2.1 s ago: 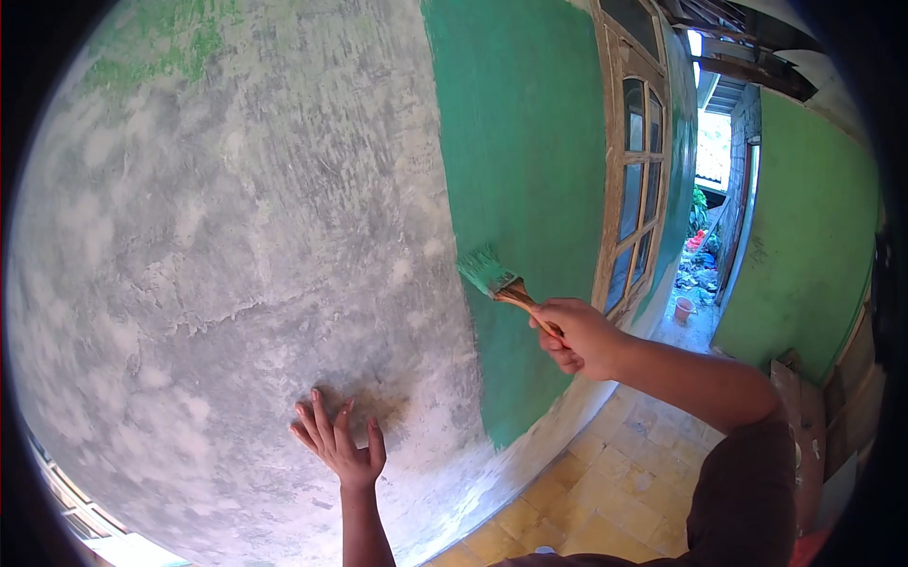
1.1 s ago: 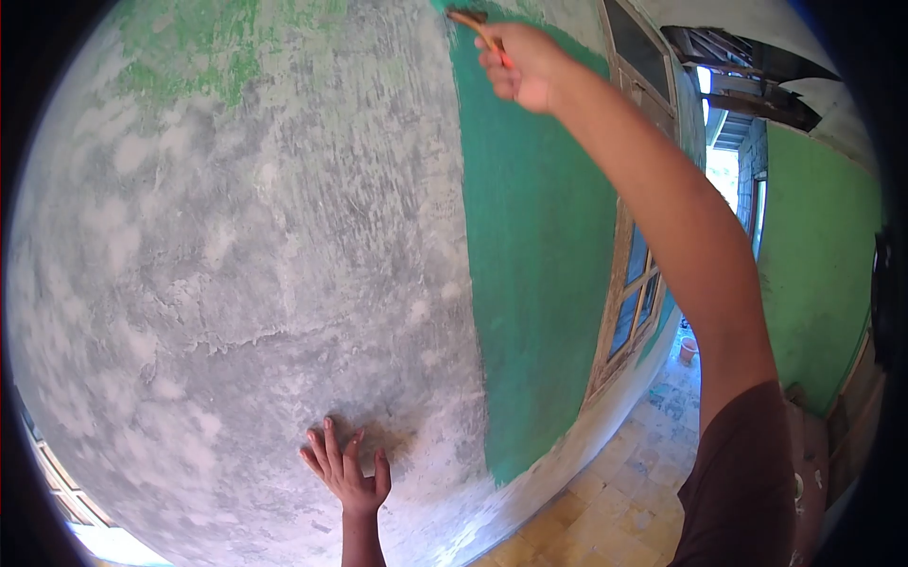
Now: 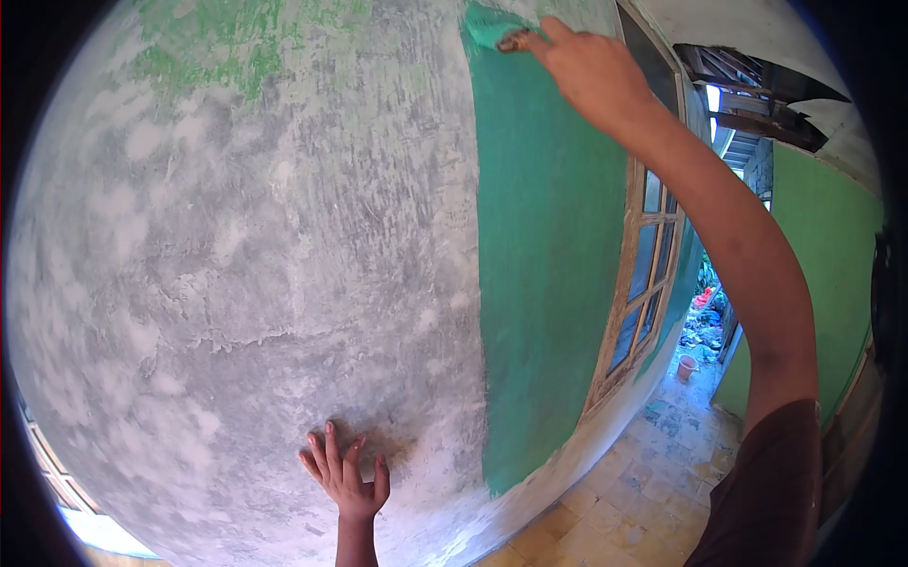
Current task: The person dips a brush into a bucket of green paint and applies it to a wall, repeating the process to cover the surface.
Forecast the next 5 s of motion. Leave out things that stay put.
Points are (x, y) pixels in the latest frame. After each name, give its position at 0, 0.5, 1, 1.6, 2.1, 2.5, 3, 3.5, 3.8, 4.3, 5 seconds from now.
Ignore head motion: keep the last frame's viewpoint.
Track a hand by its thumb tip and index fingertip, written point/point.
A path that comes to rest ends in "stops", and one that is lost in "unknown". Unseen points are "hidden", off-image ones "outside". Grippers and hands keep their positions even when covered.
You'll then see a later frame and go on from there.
wooden-handled paintbrush: (509, 40) (514, 121) (514, 213) (508, 479) (512, 522) (508, 498) (512, 493) (512, 513) (517, 487) (501, 509) (504, 482)
right hand: (559, 59)/(548, 45) (557, 9)/(553, 4) (562, 245)/(546, 220) (520, 498)/(522, 485) (512, 532)/(516, 535) (512, 508)/(514, 512) (523, 505)/(519, 508) (517, 518)/(518, 525) (527, 500)/(524, 506) (506, 519)/(507, 524) (512, 501)/(509, 501)

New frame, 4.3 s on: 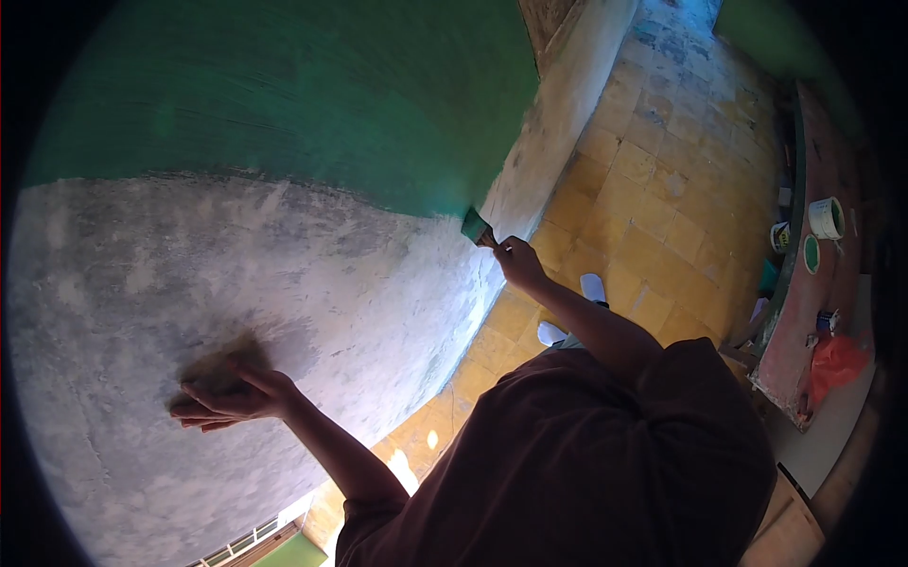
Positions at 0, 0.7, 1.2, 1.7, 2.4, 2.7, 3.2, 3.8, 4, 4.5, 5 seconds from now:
wooden-handled paintbrush: (484, 235) (451, 219) (488, 241) (405, 209) (471, 196) (447, 168) (460, 226) (331, 195) (429, 232) (376, 230) (188, 178)
right hand: (496, 249)/(502, 252) (476, 243)/(474, 242) (498, 253)/(506, 257) (450, 241)/(446, 237) (489, 216)/(495, 222) (486, 195)/(479, 201) (478, 250)/(483, 252) (381, 239)/(381, 234) (452, 260)/(456, 262) (406, 255)/(415, 261) (273, 241)/(270, 226)

